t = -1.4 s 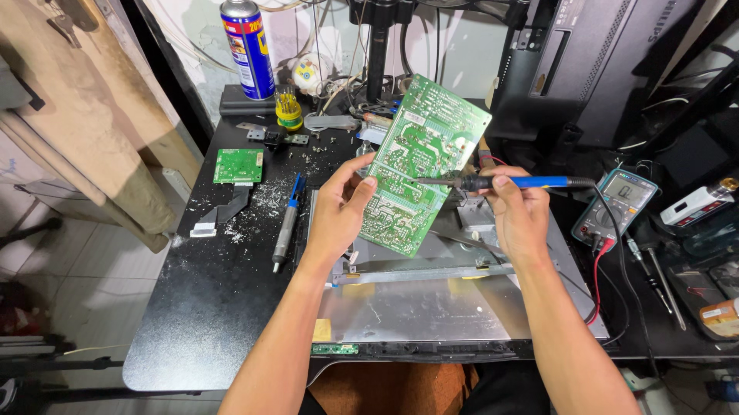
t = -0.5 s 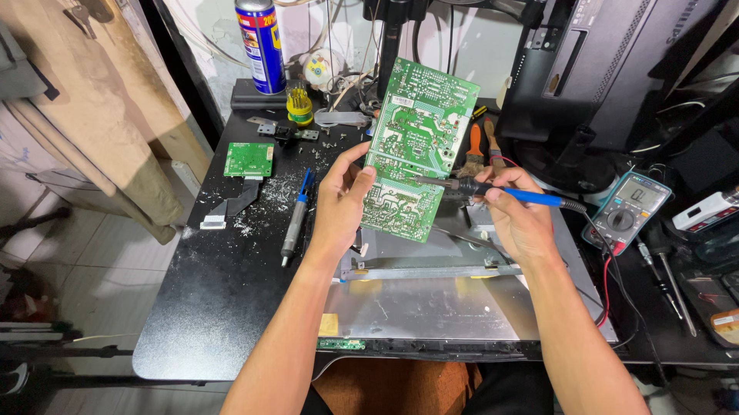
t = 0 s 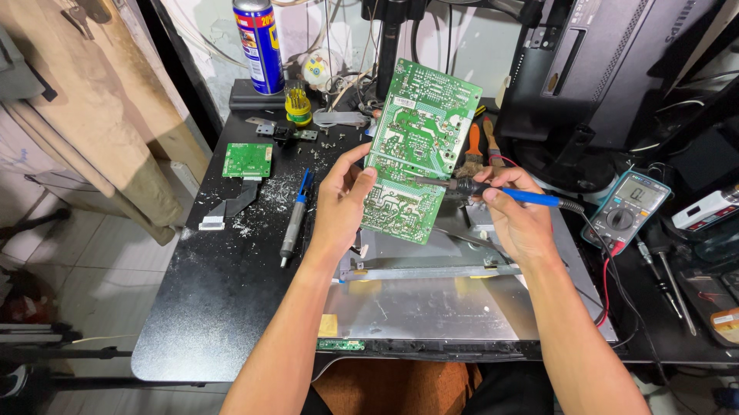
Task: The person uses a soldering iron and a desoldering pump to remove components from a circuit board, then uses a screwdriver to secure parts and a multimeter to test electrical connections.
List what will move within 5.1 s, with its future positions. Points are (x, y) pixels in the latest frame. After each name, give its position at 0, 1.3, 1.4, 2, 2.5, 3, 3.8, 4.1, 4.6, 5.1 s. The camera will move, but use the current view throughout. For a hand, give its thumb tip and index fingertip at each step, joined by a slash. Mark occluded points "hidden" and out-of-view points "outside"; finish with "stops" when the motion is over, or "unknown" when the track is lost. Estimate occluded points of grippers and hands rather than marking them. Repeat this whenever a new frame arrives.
large green and tan circuit board: (420, 151) (411, 139) (412, 139) (413, 138) (410, 141) (414, 145) stops
blue-handled soldering iron: (498, 191) (493, 189) (493, 190) (492, 189) (496, 189) (495, 190) (494, 191) (493, 193) (508, 183) (561, 159)
right hand: (489, 194)/(496, 184) (488, 193)/(490, 181) (488, 192)/(490, 182) (487, 191)/(489, 180) (492, 191)/(494, 180) (490, 192)/(492, 182) (488, 192)/(489, 183) (486, 195)/(486, 186) (510, 182)/(508, 174) (563, 157)/(563, 144)

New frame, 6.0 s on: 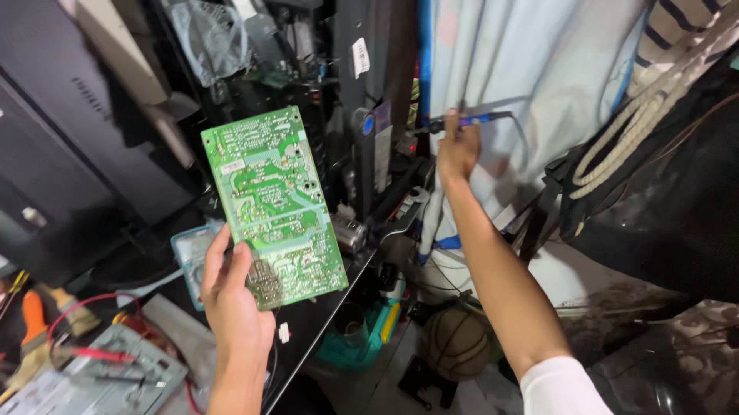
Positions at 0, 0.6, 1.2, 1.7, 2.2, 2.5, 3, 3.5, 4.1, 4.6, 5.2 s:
large green and tan circuit board: (275, 207) (258, 234) (362, 135) (377, 125) (361, 145) (365, 141) (365, 145) (373, 152) (376, 150) (380, 151) (379, 155)
blue-handled soldering iron: (456, 122) (394, 145) hidden hidden hidden hidden hidden hidden hidden hidden hidden
metal tweezers: (474, 247) (474, 247) (474, 247) (474, 247) (474, 247) (462, 238) (438, 180) (405, 190) (409, 194) stops
left hand: (241, 246)/(235, 224) (220, 275)/(218, 249) (319, 169)/(320, 148) (365, 159)/(359, 139) (343, 143)/(375, 137) (305, 141)/(397, 135) (298, 148)/(389, 137) (316, 150)/(387, 146) (323, 154)/(386, 155) (330, 156)/(386, 155) (328, 158)/(389, 158)
right hand: (455, 107)/(455, 114) (380, 147)/(389, 155) (484, 110)/(466, 121) (400, 136)/(397, 125) (421, 158)/(415, 147) (458, 249)/(457, 235) (435, 191)/(434, 178) (412, 197)/(409, 189) stops

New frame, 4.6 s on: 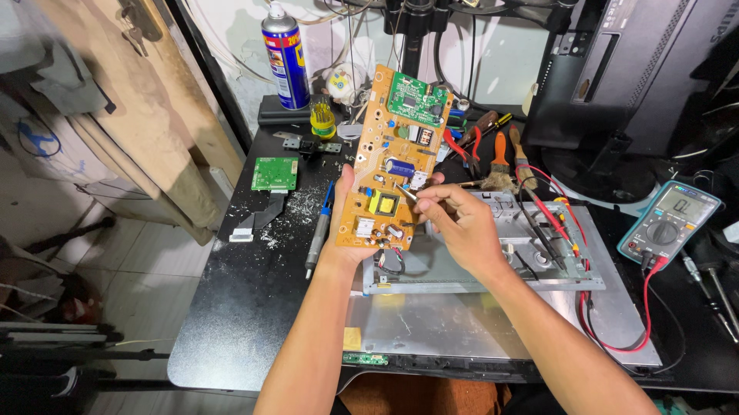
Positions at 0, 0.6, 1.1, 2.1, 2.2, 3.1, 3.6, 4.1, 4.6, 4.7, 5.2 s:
large green and tan circuit board: (394, 159) (392, 163) (393, 159) (400, 173) (400, 172) (398, 169) (397, 165) (389, 161) (395, 166) stops
left hand: (343, 165)/(400, 163) (341, 167)/(403, 166) (344, 167)/(397, 165) (357, 165)/(408, 168) (359, 166)/(406, 168) (352, 162)/(406, 164) (348, 165)/(405, 163) (333, 165)/(403, 156) (345, 166)/(402, 165) stops

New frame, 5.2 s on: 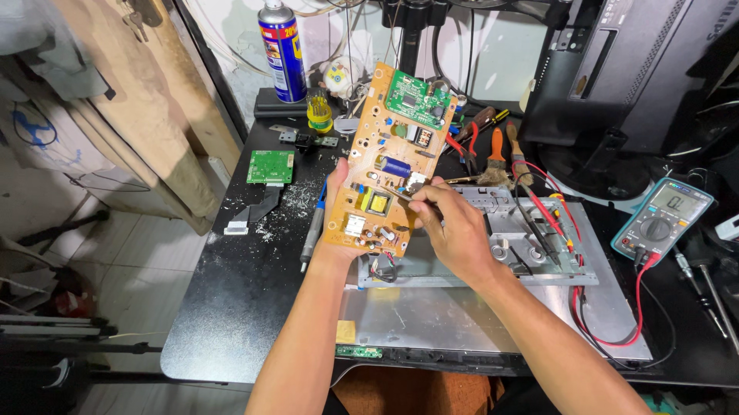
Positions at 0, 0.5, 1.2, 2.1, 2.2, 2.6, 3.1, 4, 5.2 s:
large green and tan circuit board: (390, 160) (385, 156) (386, 160) (393, 168) (393, 167) (396, 168) (395, 169) (391, 153) (423, 152)
metal tweezers: (417, 203) (420, 203) (428, 200) (429, 201) (429, 200) (430, 201) (433, 201) (445, 187) (487, 167)
left hand: (339, 160)/(393, 158) (332, 159)/(405, 155) (335, 165)/(397, 160) (344, 167)/(398, 168) (344, 166)/(398, 167) (349, 165)/(401, 166) (355, 162)/(404, 162) (361, 160)/(386, 136) (397, 180)/(385, 143)
right hand: (412, 207)/(419, 198) (417, 205)/(422, 199) (425, 200)/(425, 190) (429, 202)/(426, 192) (429, 201)/(426, 192) (424, 202)/(430, 198) (425, 202)/(430, 199) (447, 184)/(446, 189) (494, 157)/(471, 152)

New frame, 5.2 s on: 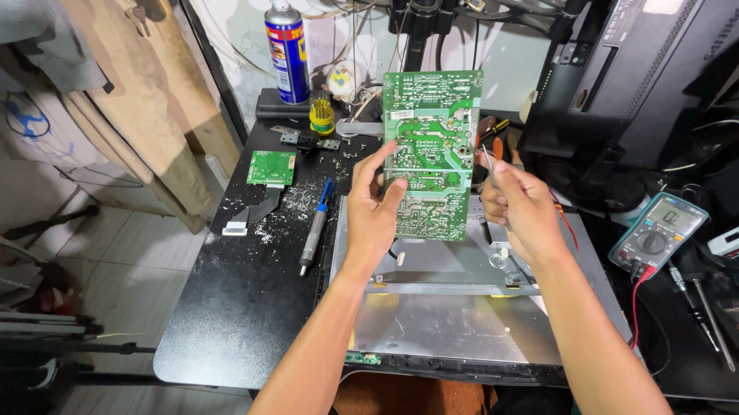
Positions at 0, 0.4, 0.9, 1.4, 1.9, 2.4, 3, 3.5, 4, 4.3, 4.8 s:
large green and tan circuit board: (430, 156) (440, 166) (442, 173) (433, 184) (437, 193) (438, 192) (441, 195) (451, 198) stops
metal tweezers: (492, 173) (489, 175) (488, 186) (485, 179) (505, 227) (464, 230) (447, 247) (483, 212) (504, 199) stops
left hand: (403, 182)/(393, 145) (413, 189)/(404, 152) (423, 193)/(408, 157) (407, 199)/(406, 163) (402, 205)/(406, 175) (410, 203)/(403, 180) (407, 191)/(395, 183) (411, 187)/(405, 179) (469, 229)/(456, 195) (463, 217)/(448, 195) (459, 216)/(454, 196)
right hand: (500, 164)/(476, 158) (495, 175)/(491, 170) (492, 180)/(476, 166) (493, 188)/(489, 176) (500, 239)/(484, 195) (463, 238)/(459, 227) (447, 253)/(450, 254) (482, 214)/(479, 205) (517, 193)/(509, 192) (508, 197)/(501, 197) (513, 197)/(507, 194)

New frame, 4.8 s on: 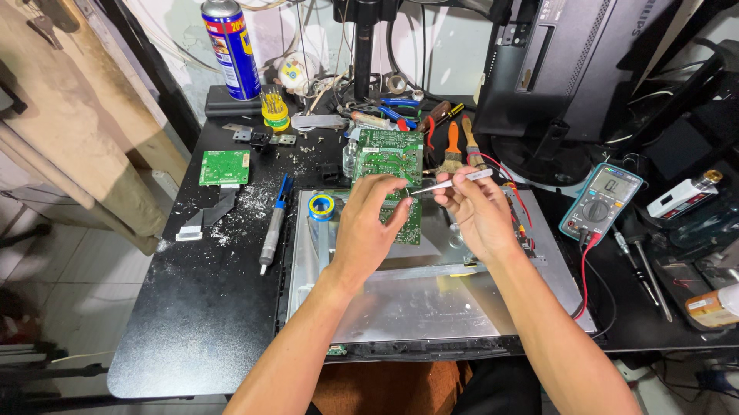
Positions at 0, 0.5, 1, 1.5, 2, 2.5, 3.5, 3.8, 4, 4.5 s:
metal tweezers: (450, 183) (450, 183) (451, 183) (450, 184) (451, 184) (451, 183) (472, 211) (454, 197) (444, 190) (476, 213)
left hand: (409, 203)/(401, 183) (411, 206)/(406, 184) (413, 205)/(405, 184) (413, 209)/(408, 188) (412, 210)/(408, 191) (414, 209)/(409, 187) (455, 196)/(472, 198) (451, 183)/(460, 190) (440, 181)/(452, 186) (480, 207)/(488, 218)
right hand: (462, 178)/(456, 176) (460, 179)/(454, 174) (463, 179)/(458, 176) (460, 179)/(455, 175) (460, 179)/(456, 176) (462, 179)/(457, 176) (465, 210)/(479, 214) (465, 225)/(474, 200) (527, 215)/(535, 192) (603, 206)/(608, 193)

